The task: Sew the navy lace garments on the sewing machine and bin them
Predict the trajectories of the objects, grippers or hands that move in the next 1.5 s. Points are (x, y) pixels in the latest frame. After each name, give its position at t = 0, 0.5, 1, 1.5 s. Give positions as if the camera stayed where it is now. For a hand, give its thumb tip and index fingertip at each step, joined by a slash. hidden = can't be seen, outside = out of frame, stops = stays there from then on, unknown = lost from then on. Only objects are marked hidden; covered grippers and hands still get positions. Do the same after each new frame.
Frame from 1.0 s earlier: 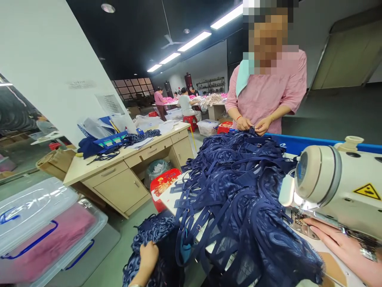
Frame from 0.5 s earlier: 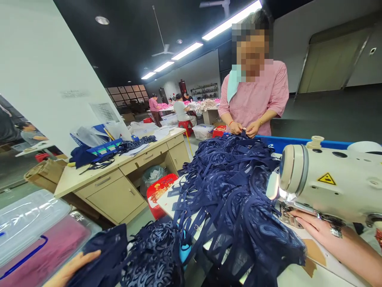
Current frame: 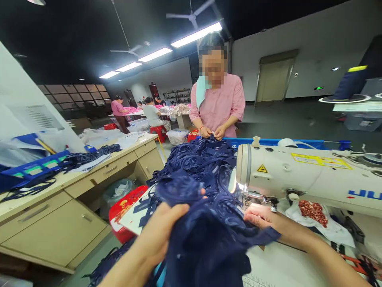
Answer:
navy lace garment: (206, 235) (234, 231) (233, 222) (232, 220)
left hand: (203, 209)/(209, 195) (227, 196)/(232, 195) (231, 188)/(234, 185) (219, 184)/(220, 178)
right hand: (247, 213)/(248, 227) (240, 208)/(242, 213) (238, 208)/(236, 204) unknown

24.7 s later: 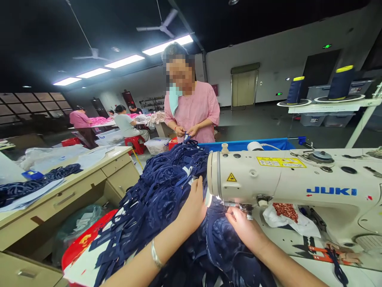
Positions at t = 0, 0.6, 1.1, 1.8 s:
navy lace garment: (222, 243) (221, 243) (226, 246) (230, 249)
left hand: (206, 196)/(208, 183) (192, 218)/(207, 208) (218, 219)/(225, 210) (219, 222)/(228, 215)

